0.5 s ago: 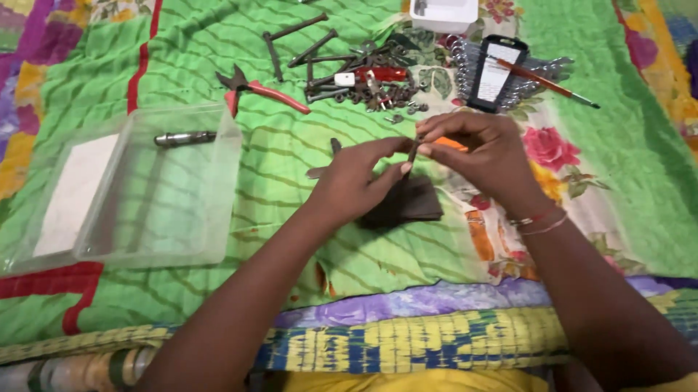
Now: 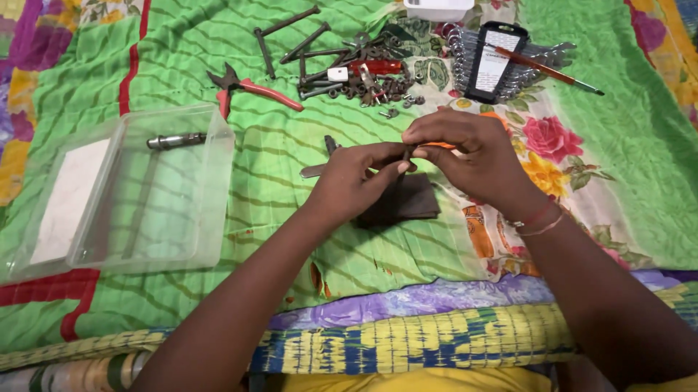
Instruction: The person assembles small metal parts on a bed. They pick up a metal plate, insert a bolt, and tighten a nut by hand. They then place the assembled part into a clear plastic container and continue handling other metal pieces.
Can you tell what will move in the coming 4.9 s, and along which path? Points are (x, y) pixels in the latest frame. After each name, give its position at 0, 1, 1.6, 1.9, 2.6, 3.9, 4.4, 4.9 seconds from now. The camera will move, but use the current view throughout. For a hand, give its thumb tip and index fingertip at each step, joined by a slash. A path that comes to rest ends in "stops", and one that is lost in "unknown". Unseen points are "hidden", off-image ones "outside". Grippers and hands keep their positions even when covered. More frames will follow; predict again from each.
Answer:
small metal nut: (411, 147) (419, 155) (418, 157) (418, 157) (417, 161) stops
left hand: (407, 165)/(409, 149) (409, 176)/(413, 159) (410, 178)/(413, 161) (411, 177)/(415, 163) (406, 177)/(413, 163) (399, 173)/(406, 161) (398, 175)/(409, 165) (401, 175)/(410, 166)
right hand: (417, 152)/(408, 136) (409, 176)/(414, 145) (409, 176)/(413, 141) (416, 169)/(412, 135) (419, 167)/(415, 120) (415, 166)/(416, 118) (417, 180)/(413, 130) (428, 166)/(424, 125)

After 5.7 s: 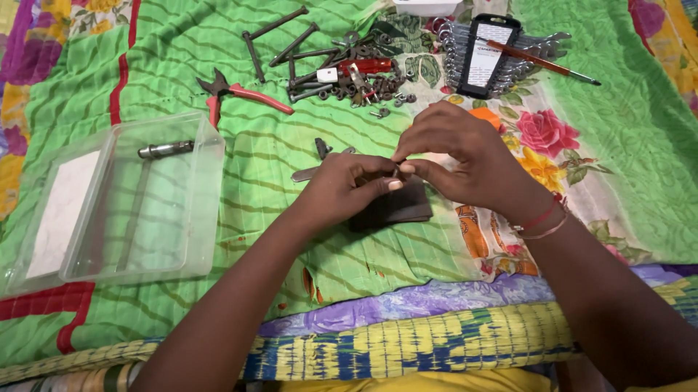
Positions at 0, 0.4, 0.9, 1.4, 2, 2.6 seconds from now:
left hand: (394, 185)/(403, 170) (397, 188)/(404, 169) (398, 196)/(400, 178) (386, 206)/(395, 180) (380, 207)/(389, 178) (377, 208)/(389, 186)
right hand: (401, 172)/(399, 157) (399, 178)/(404, 157) (394, 179)/(405, 156) (392, 191)/(402, 159) (391, 202)/(409, 166) (397, 204)/(404, 167)

